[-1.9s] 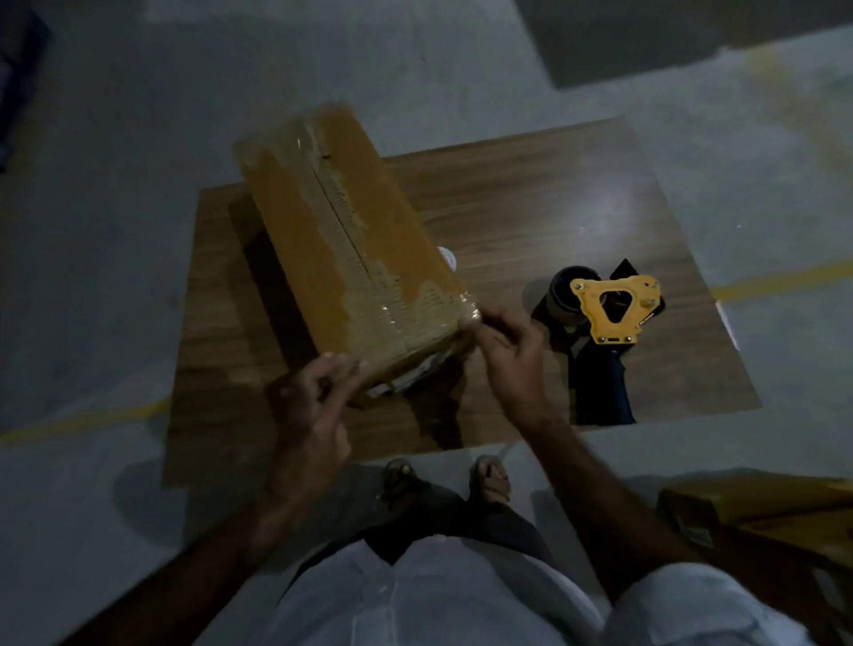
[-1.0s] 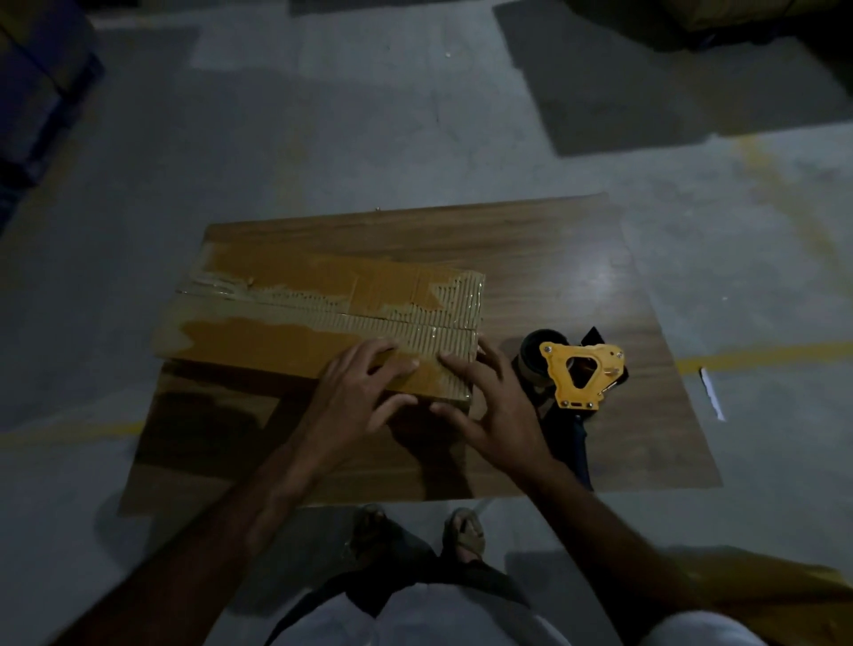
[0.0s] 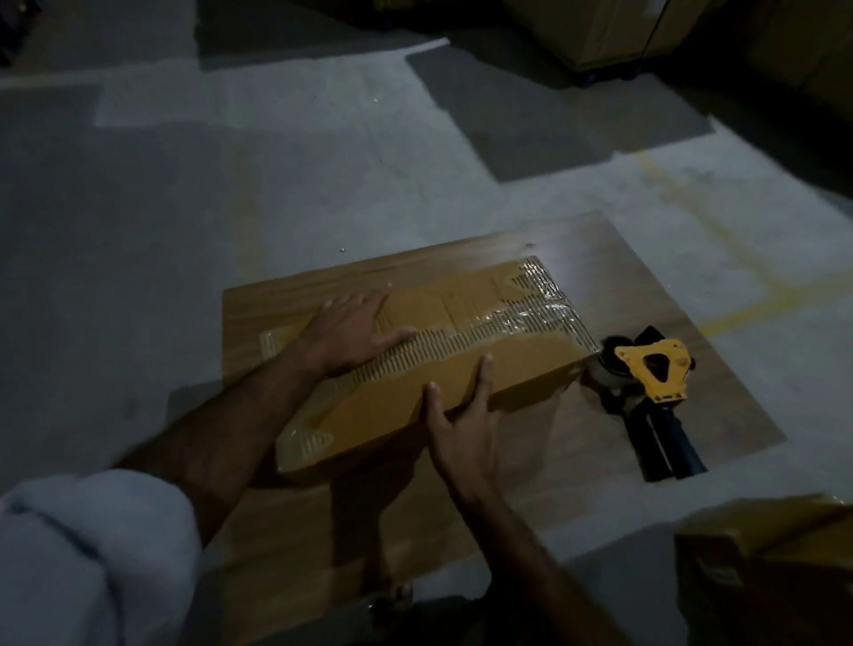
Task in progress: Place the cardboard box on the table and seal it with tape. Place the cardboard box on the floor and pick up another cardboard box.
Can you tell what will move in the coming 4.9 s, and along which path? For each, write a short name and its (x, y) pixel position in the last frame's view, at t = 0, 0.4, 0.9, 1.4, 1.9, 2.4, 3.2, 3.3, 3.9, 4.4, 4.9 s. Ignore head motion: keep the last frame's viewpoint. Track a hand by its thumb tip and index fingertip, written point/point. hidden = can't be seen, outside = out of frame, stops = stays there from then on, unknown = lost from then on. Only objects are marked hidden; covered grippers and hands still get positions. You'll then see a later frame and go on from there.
long brown taped cardboard box: (426, 362) (436, 390) (791, 386) outside outside outside outside outside outside hidden hidden
left hand: (415, 330)/(389, 287) (439, 367)/(424, 291) (817, 360)/(790, 237) outside outside outside outside outside outside outside outside
right hand: (429, 384)/(488, 351) (467, 373)/(520, 347) outside outside outside outside outside outside outside outside outside

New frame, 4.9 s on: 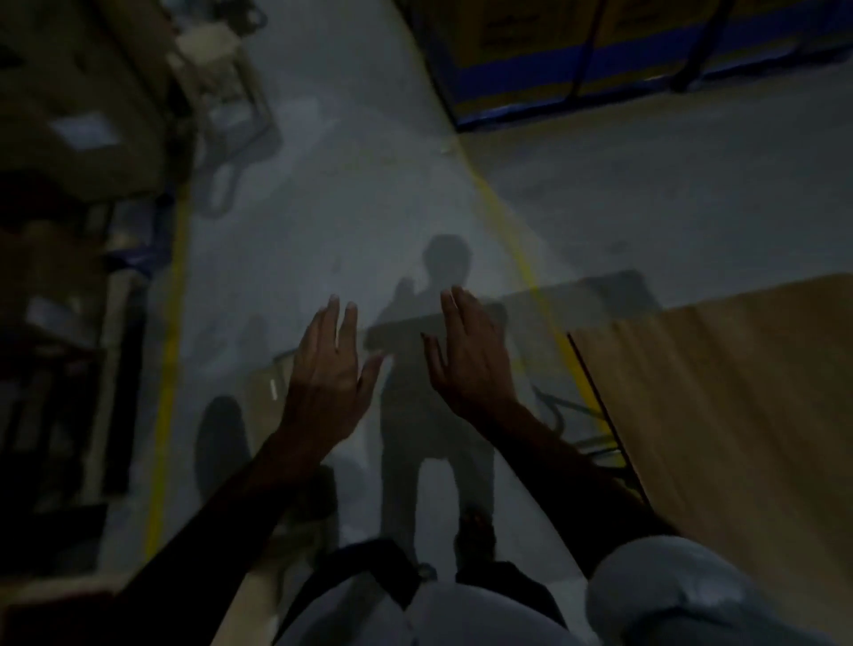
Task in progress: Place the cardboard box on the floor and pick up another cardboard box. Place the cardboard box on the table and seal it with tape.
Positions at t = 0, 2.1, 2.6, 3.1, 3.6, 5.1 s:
cardboard box with white label: (277, 410) (263, 324) (324, 251) (741, 401) outside outside
left hand: (378, 348)/(348, 310) (241, 335)/(221, 351) (295, 242)/(267, 247) (744, 369)/(633, 305) outside outside
right hand: (430, 336)/(452, 298) (277, 309)/(309, 284) (361, 244)/(422, 222) outside outside outside

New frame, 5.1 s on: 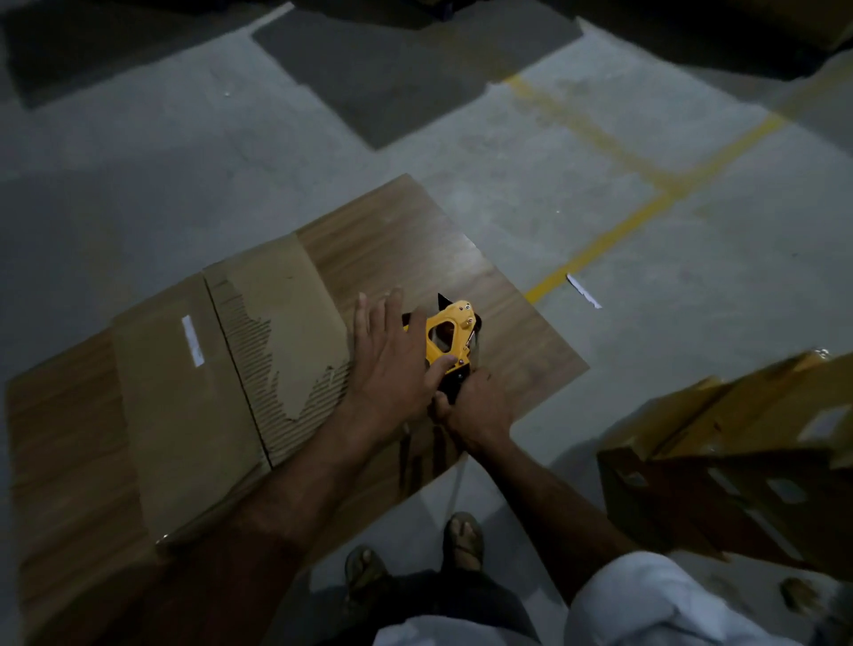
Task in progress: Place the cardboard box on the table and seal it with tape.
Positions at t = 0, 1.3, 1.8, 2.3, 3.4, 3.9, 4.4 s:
yellow and black tape dispenser: (449, 344) (191, 225) (202, 251) (208, 249) (207, 234) (202, 226) (194, 227)
left hand: (454, 348)/(421, 308) (175, 304)/(146, 264) (168, 298)/(179, 283) (169, 297)/(184, 286) (178, 280)/(176, 270) (176, 276)/(172, 269) (179, 275)/(164, 276)
right hand: (439, 392)/(469, 383) (163, 280)/(159, 302) (173, 305)/(172, 319) (176, 309)/(177, 319) (171, 292)/(170, 309) (162, 284)/(163, 301) (154, 289)/(154, 306)

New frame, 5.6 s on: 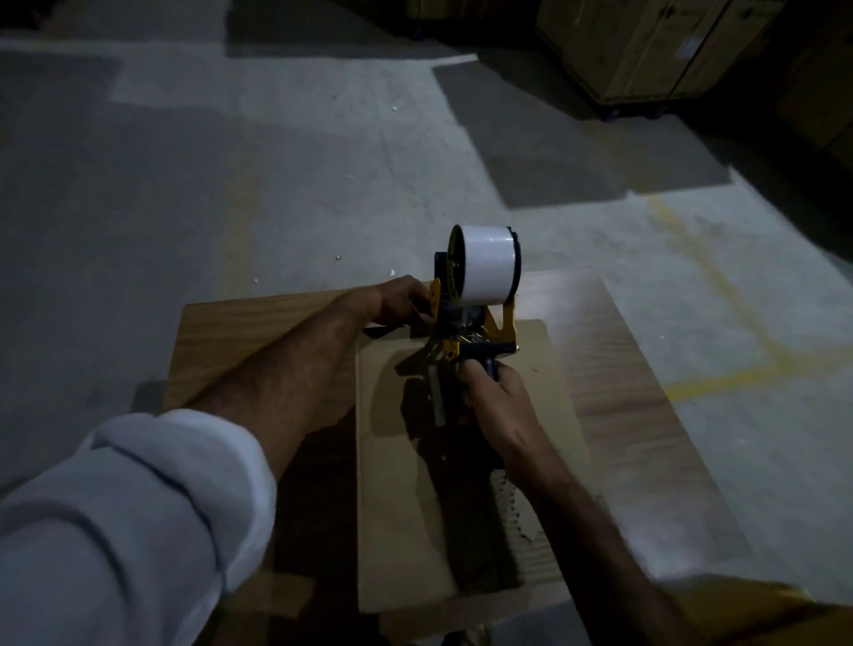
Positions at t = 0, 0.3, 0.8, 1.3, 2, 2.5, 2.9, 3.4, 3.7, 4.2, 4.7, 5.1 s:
cardboard box with white label: (467, 459) (467, 459) (469, 485) (475, 483) (481, 488) (477, 507) (469, 460) (481, 462) (508, 493) (532, 521) (572, 547) (594, 568)
yellow and black tape dispenser: (475, 313) (472, 314) (485, 316) (513, 385) (539, 427) (538, 452) (536, 402) (551, 439) (562, 444) (595, 509) (604, 574) (596, 570)
left hand: (419, 323)/(431, 326) (431, 318)/(434, 326) (423, 347)/(431, 355) (427, 345)/(436, 338) (466, 335)/(440, 358) (465, 393)/(481, 347) (458, 350)/(468, 313) (458, 383)/(474, 331) (494, 454)/(517, 390) (523, 538)/(536, 428) (520, 505)/(546, 443) (545, 496)/(544, 437)
right hand: (461, 363)/(455, 386) (462, 365)/(452, 379) (483, 379)/(496, 395) (507, 453)/(517, 482) (528, 506)/(524, 514) (544, 548)/(531, 537) (535, 482)/(528, 483) (557, 521)/(556, 535) (562, 529)/(571, 545) (587, 582)/(595, 608) outside outside

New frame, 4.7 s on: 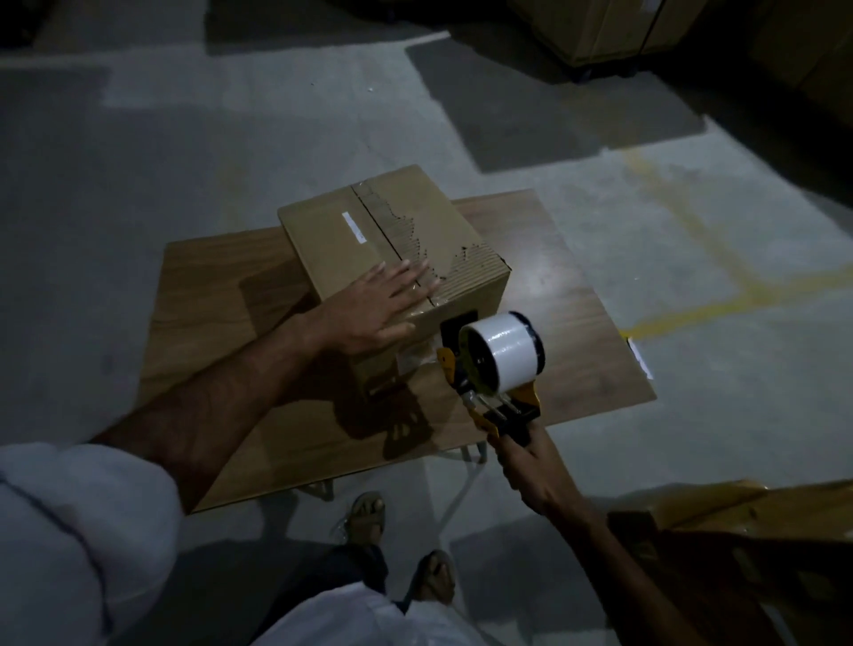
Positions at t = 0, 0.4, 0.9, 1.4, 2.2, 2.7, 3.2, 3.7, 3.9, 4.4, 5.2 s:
yellow and black tape dispenser: (490, 376) (485, 374) (527, 362) (548, 339) stops
left hand: (417, 322)/(436, 275) (432, 308)/(436, 272) (428, 322)/(433, 271) (399, 328)/(405, 278) (393, 324)/(381, 290) (398, 322)/(377, 301) (412, 318)/(398, 281) (415, 313)/(398, 285) (405, 336)/(393, 289) (410, 331)/(394, 292) (405, 325)/(393, 291)
right hand: (489, 427)/(491, 439) (484, 437)/(492, 455) (517, 412)/(521, 436) (533, 386)/(559, 379) (406, 324)/(426, 289) (414, 315)/(429, 288) (422, 304)/(433, 287) (424, 300)/(434, 285) (427, 319)/(438, 289) (426, 317)/(438, 290) (418, 310)/(438, 291)

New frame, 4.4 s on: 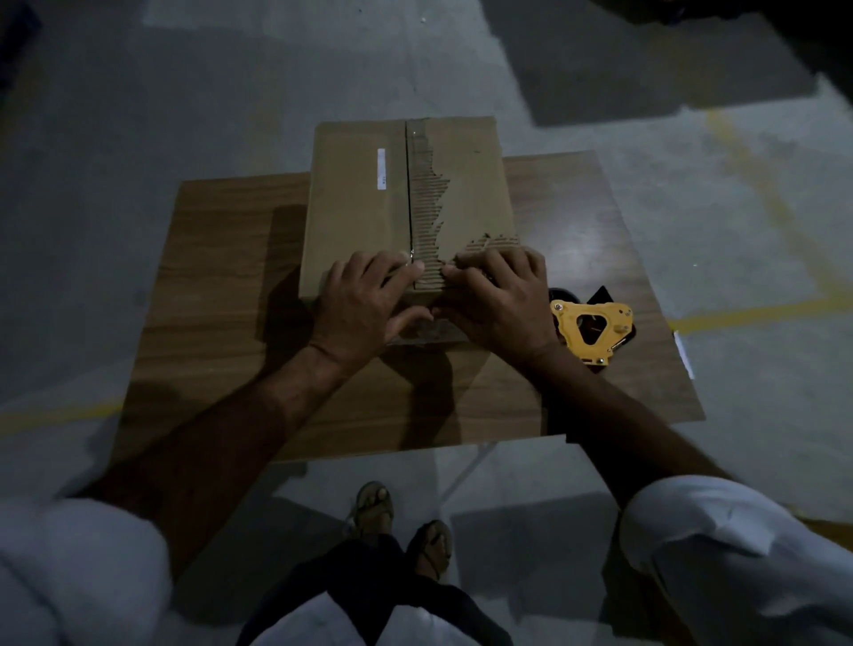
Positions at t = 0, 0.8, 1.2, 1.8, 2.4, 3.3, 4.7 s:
cardboard box with white label: (408, 222) (408, 224) (407, 221) (404, 220) (399, 212) (404, 207) (407, 201)
left hand: (423, 314)/(408, 267) (416, 308)/(407, 266) (394, 299)/(396, 265) (390, 318)/(393, 268) (411, 311)/(398, 261) (398, 281)/(411, 229) (403, 139)/(391, 117)
right hand: (443, 301)/(461, 269) (434, 293)/(461, 271) (416, 295)/(458, 274) (408, 310)/(452, 278) (432, 298)/(459, 267) (408, 273)/(420, 229) (390, 239)/(420, 204)

